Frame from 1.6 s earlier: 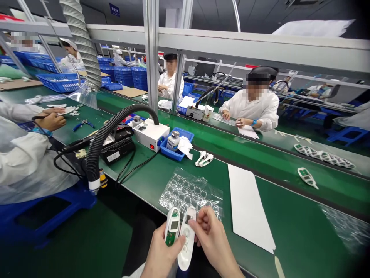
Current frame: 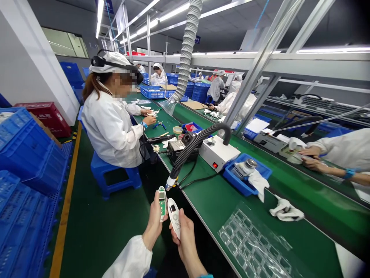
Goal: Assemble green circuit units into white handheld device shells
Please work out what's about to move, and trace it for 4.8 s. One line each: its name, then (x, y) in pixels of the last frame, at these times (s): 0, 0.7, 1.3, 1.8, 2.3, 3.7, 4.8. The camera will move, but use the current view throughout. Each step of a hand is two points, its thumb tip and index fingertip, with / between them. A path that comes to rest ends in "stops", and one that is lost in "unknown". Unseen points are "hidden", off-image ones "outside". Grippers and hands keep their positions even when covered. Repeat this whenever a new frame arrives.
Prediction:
white device body with green circuit board: (162, 204) (186, 237) (230, 254) outside outside outside outside
white front shell with buttons: (174, 218) (216, 254) (239, 260) outside outside outside outside
left hand: (160, 191)/(166, 204) (178, 218)/(186, 219) (229, 249)/(224, 239) outside outside outside outside
right hand: (180, 208)/(170, 221) (217, 246)/(199, 245) (224, 267)/(219, 245) outside outside outside outside

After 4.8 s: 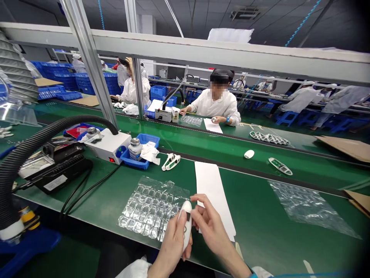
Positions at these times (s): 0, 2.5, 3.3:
white device body with green circuit board: (185, 225) (179, 133) (179, 133)
white front shell with buttons: (186, 225) (179, 132) (179, 132)
white device body with green circuit board: (280, 166) (220, 171) (180, 217)
right hand: (192, 209)/(189, 203) (227, 159)/(223, 166) (190, 209)/(193, 217)

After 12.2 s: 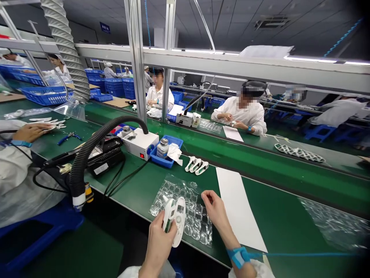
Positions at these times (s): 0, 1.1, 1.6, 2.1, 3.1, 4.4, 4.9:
white device body with green circuit board: (169, 215) (173, 219) (173, 220) (170, 221) (47, 253) (90, 249) (93, 254)
white front shell with buttons: (179, 222) (184, 224) (184, 225) (181, 225) (70, 237) (117, 252) hidden
left hand: (174, 219)/(175, 213) (178, 220)/(180, 216) (178, 222)/(179, 217) (175, 222)/(175, 216) (36, 245)/(61, 247) (82, 238)/(103, 234) (89, 239)/(107, 231)
right hand: (203, 194)/(202, 198) (190, 204)/(190, 213) (189, 206)/(191, 215) (182, 212)/(190, 214) (75, 216)/(67, 240) (122, 237)/(112, 246) unknown

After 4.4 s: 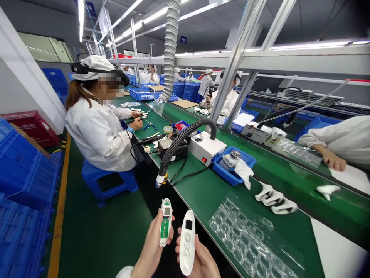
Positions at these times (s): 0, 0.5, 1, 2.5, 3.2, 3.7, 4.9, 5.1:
white device body with green circuit board: (165, 222) (174, 231) (182, 229) hidden outside outside outside outside
white front shell with buttons: (187, 242) hidden hidden hidden outside outside outside outside
left hand: (162, 210)/(173, 216) (173, 217)/(179, 217) (187, 222)/(185, 216) unknown

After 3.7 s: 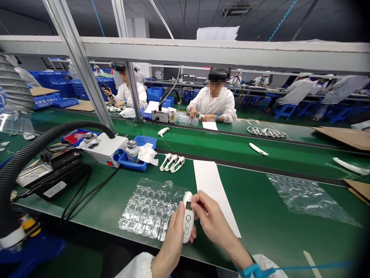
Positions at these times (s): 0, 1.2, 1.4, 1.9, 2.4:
white device body with green circuit board: (187, 218) (183, 222) (184, 223) (198, 165) (214, 138)
white front shell with buttons: (188, 218) (185, 222) (185, 223) (198, 163) (214, 137)
left hand: (180, 201)/(194, 215) (181, 206)/(189, 226) (183, 209)/(189, 227) (173, 189)/(172, 180) (176, 168)/(181, 163)
right hand: (193, 203)/(194, 211) (186, 206)/(183, 200) (184, 200)/(184, 206) (207, 157)/(204, 161) (213, 161)/(210, 160)

